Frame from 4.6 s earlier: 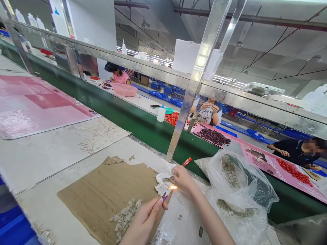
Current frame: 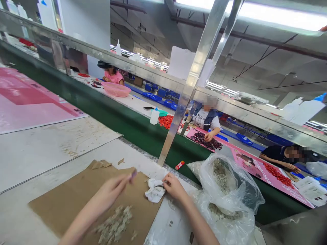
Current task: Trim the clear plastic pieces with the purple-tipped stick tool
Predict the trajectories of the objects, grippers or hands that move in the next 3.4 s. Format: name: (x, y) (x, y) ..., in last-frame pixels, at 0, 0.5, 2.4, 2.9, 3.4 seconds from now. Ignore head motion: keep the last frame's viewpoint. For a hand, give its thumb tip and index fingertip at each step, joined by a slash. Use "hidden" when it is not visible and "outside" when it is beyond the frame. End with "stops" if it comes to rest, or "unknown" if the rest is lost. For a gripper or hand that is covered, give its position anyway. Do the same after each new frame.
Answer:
purple-tipped stick tool: (133, 176) (141, 181) (148, 194) (143, 193) (146, 195)
left hand: (132, 170)/(132, 188) (147, 183)/(144, 187) (151, 203)/(149, 200) (144, 203)/(139, 205) (142, 195)/(137, 211)

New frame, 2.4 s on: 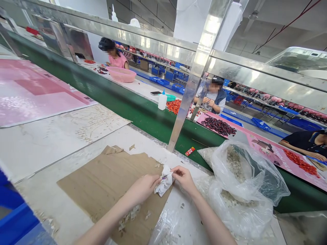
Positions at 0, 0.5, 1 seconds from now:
left hand: (163, 187)/(161, 184) (156, 187)/(152, 188) (154, 181)/(149, 196)

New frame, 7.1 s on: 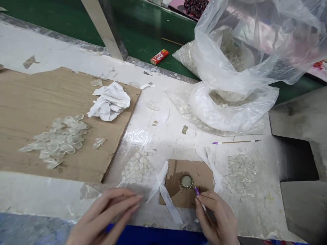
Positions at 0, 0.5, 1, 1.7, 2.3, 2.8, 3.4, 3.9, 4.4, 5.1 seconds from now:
purple-tipped stick tool: (205, 210) (205, 208) (222, 215) (219, 227) (221, 234) (219, 211) (220, 210) (219, 223) (219, 228) (218, 212)
small clear plastic piece: hidden (168, 212) (173, 214) (176, 223) (178, 223) (174, 214) (173, 214) (174, 218) (176, 220) (174, 217)
right hand: (200, 197)/(192, 202) (200, 198)/(193, 201) (207, 203)/(202, 205) (206, 223)/(196, 228) (202, 226)/(193, 231) (199, 192)/(196, 196) (200, 192)/(196, 197) (208, 217)/(199, 222) (200, 221)/(194, 226) (199, 196)/(196, 197)

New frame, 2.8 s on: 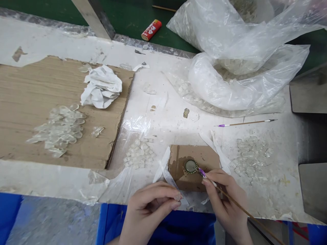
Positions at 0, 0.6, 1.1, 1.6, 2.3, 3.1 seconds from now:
purple-tipped stick tool: (227, 195) (229, 195) (227, 209) (227, 213) (226, 197) (223, 195)
right hand: (205, 177)/(201, 180) (206, 177)/(201, 181) (214, 202)/(204, 207) (206, 206)/(198, 210) (205, 180)/(202, 181) (203, 179)/(200, 183)

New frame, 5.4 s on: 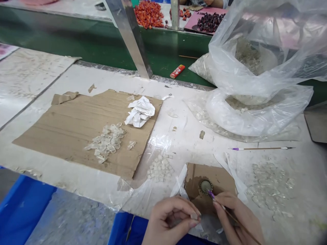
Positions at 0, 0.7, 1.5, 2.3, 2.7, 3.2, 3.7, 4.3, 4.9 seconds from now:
purple-tipped stick tool: (227, 212) (248, 223) outside (248, 229) (243, 235) (243, 238) (238, 223) (241, 226) (241, 230)
small clear plastic piece: (194, 216) (196, 223) (198, 227) (195, 221) (196, 222) (195, 222) stops
left hand: (199, 220)/(194, 217) (199, 229)/(194, 222) (202, 233)/(201, 226) (195, 219)/(194, 217) (198, 223)/(194, 219) (197, 223)/(194, 218) (196, 217)/(194, 215) stops
right hand: (216, 202)/(212, 205) (228, 207)/(223, 213) (224, 232)/(217, 241) (229, 213)/(224, 219) (226, 226)/(217, 231) (226, 228)/(217, 236) (216, 200)/(211, 202) (228, 221)/(219, 221) (222, 220)/(213, 224)

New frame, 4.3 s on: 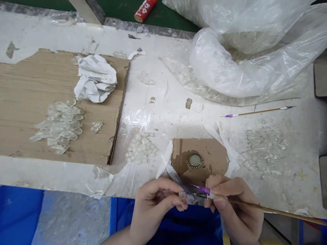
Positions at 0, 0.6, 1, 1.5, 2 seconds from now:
purple-tipped stick tool: (235, 201) (235, 205) (235, 207) (231, 192) (238, 198)
right hand: (220, 196)/(209, 199) (213, 195)/(202, 200) (214, 200)/(206, 206) (209, 169)/(202, 174) (217, 186)/(212, 188)

